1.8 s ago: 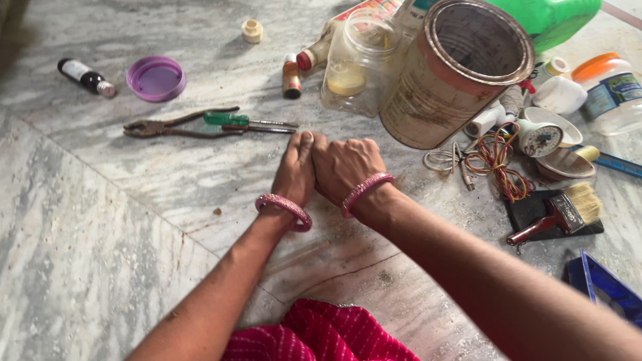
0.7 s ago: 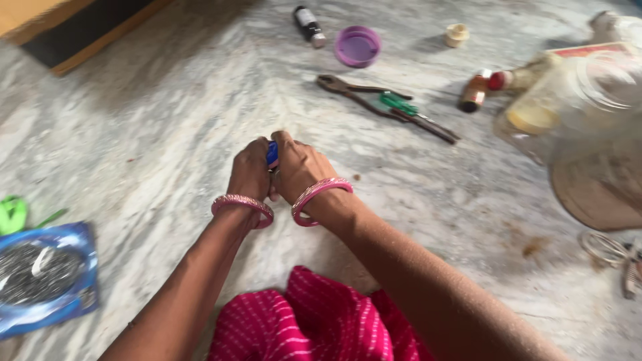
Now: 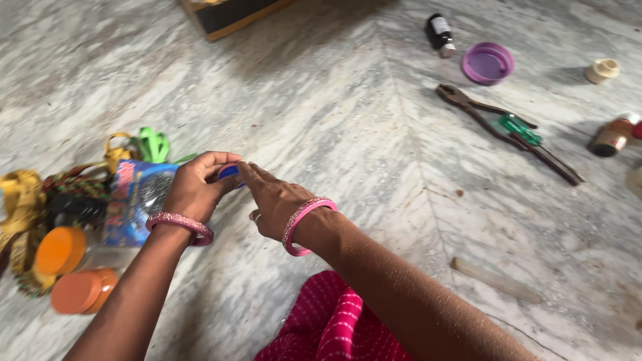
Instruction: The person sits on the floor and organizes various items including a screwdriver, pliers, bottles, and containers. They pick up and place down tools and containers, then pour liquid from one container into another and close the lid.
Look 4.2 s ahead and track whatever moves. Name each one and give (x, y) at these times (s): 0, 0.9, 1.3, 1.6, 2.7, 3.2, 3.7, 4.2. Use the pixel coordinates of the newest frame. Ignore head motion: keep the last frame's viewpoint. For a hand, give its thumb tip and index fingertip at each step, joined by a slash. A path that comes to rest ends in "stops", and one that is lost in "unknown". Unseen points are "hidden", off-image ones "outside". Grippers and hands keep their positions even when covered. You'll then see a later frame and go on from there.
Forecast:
small round pink container with blue lid: (230, 174) (156, 275) (148, 273) (153, 259) (153, 259) (153, 259) hidden hidden
green-handled screwdriver: (534, 139) (534, 139) (534, 139) (534, 139) (534, 139) (534, 139) (509, 143) (518, 134)
left hand: (242, 179)/(238, 164) (152, 285)/(154, 272) (160, 296)/(164, 270) (174, 291)/(165, 266) (394, 184)/(430, 174) (461, 172)/(513, 160) (498, 146)/(525, 144) (515, 169)/(537, 148)
right hand: (256, 216)/(247, 159) (208, 277)/(172, 263) (213, 274)/(181, 261) (206, 277)/(170, 263) (434, 216)/(438, 164) (511, 221)/(528, 164) (540, 221)/(556, 179) (531, 202)/(552, 165)

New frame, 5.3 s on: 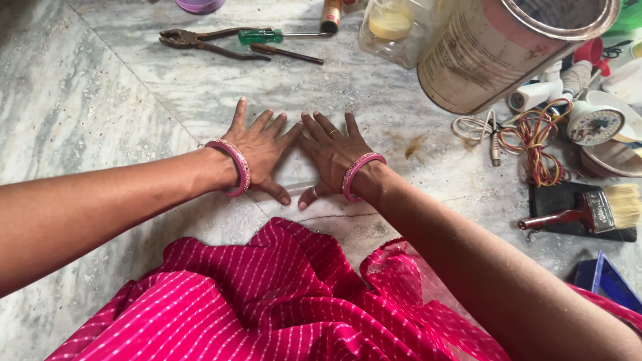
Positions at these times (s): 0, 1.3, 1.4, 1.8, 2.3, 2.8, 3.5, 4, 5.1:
white candle: hidden (322, 55) (321, 54) (310, 50) (318, 48) (335, 34) (294, 51) (296, 56) (275, 52)
left hand: (287, 207)/(296, 121) (264, 85)/(289, 66) (262, 71)/(280, 68) (268, 58)/(282, 53) (269, 43)/(272, 29) (278, 57)/(272, 50) (304, 44)/(286, 39) (305, 49)/(290, 42) (272, 6)/(283, 26)
right hand: (304, 213)/(299, 134) (295, 108)/(307, 58) (300, 103)/(310, 74) (314, 76)/(321, 38) (326, 54)/(330, 50) (331, 39)/(341, 53) (293, 73)/(290, 73) (289, 83)/(297, 82) (267, 63)/(266, 50)

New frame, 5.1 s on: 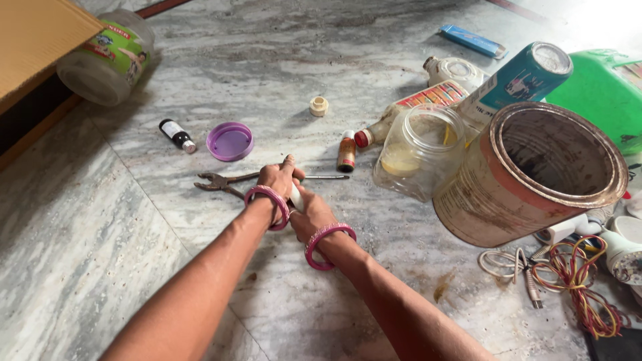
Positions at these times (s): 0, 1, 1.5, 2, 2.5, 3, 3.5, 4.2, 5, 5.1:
white candle: (296, 198) (287, 196) (350, 212) (396, 241) (479, 277) (579, 328) outside outside outside outside
thin dark pen: hidden hidden (343, 184) (421, 238) (539, 308) outside outside hidden hidden hidden
left hand: (296, 157)/(304, 170) (273, 144)/(285, 153) (305, 140)/(326, 158) (428, 225)/(420, 199) (522, 288)/(530, 256) outside outside unknown
right hand: (287, 213)/(288, 199) (279, 188)/(285, 208) (363, 214)/(355, 207) (409, 276)/(420, 241) (526, 347)/(564, 311) outside unknown

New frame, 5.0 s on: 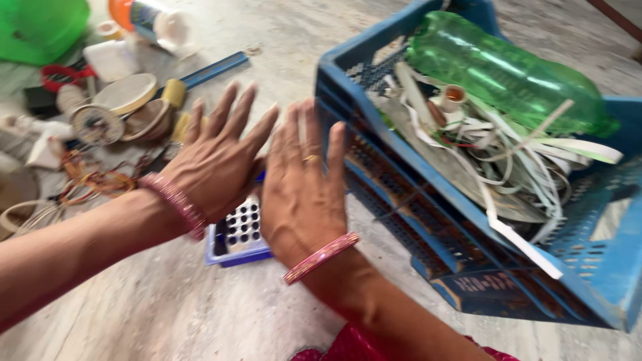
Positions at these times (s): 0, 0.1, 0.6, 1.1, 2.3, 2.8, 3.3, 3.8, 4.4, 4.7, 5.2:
left hand: (265, 167)/(272, 107) (219, 188)/(229, 128) (62, 263)/(58, 207) outside outside outside outside outside outside outside outside
right hand: (269, 181)/(283, 119) (230, 200)/(234, 144) (74, 284)/(46, 249) outside outside outside outside outside outside outside outside

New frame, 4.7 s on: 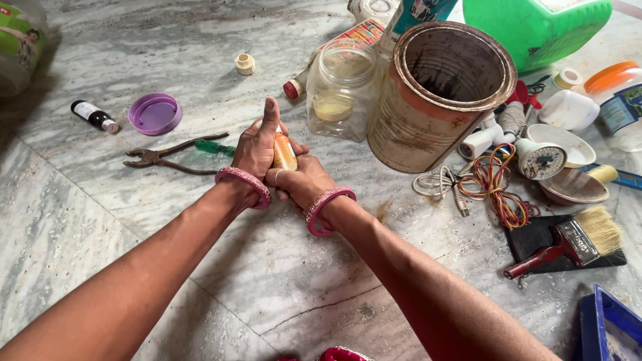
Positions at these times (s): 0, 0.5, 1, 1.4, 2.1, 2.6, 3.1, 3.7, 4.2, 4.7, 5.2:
small orange-labelled bottle with white cap: (283, 150) (296, 143) (292, 144) (280, 144) (277, 144) (279, 155) (285, 175) (286, 162) (299, 188) (289, 176) (146, 227)
left hand: (271, 98)/(285, 129) (316, 139)/(320, 144) (288, 141)/(307, 142) (276, 155)/(291, 148) (290, 145)/(281, 146) (252, 143)/(285, 175) (281, 139)/(288, 136) (312, 167)/(271, 117) (273, 160)/(289, 161) (294, 182)/(276, 141) (155, 234)/(115, 192)
right hand: (264, 174)/(272, 178) (289, 173)/(288, 170) (280, 172)/(279, 176) (298, 134)/(283, 170) (303, 139)/(279, 176) (301, 150)/(277, 184) (305, 157)/(278, 187) (314, 154)/(291, 183) (318, 176)/(304, 213) (314, 163)/(298, 197) (177, 245)/(168, 218)

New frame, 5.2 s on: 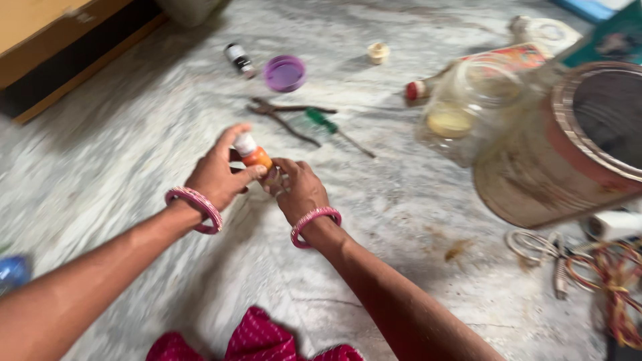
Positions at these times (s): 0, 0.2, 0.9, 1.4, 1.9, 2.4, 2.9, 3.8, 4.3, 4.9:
green-handled screwdriver: (332, 127) (332, 127) (332, 127) (332, 127) (332, 127) (332, 127) (332, 127) (332, 127) (347, 127) (343, 130)
rusty pliers: (281, 114) (281, 114) (281, 114) (281, 114) (281, 114) (281, 114) (281, 114) (281, 114) (297, 112) (293, 151)
small orange-labelled bottle with white cap: (258, 162) (213, 179) (114, 254) outside outside outside outside hidden hidden hidden
left hand: (263, 170)/(247, 125) (218, 192)/(178, 143) (126, 259)/(98, 252) outside outside (13, 357)/(12, 335) (128, 258)/(145, 238) (267, 161)/(269, 142) (293, 124)/(292, 106) (274, 150)/(283, 142)
right hand: (273, 187)/(274, 162) (227, 199)/(230, 177) (142, 288)/(127, 244) outside outside (49, 356)/(36, 338) (171, 241)/(159, 227) (281, 183)/(290, 150) (309, 142)/(316, 124) (343, 170)/(344, 166)

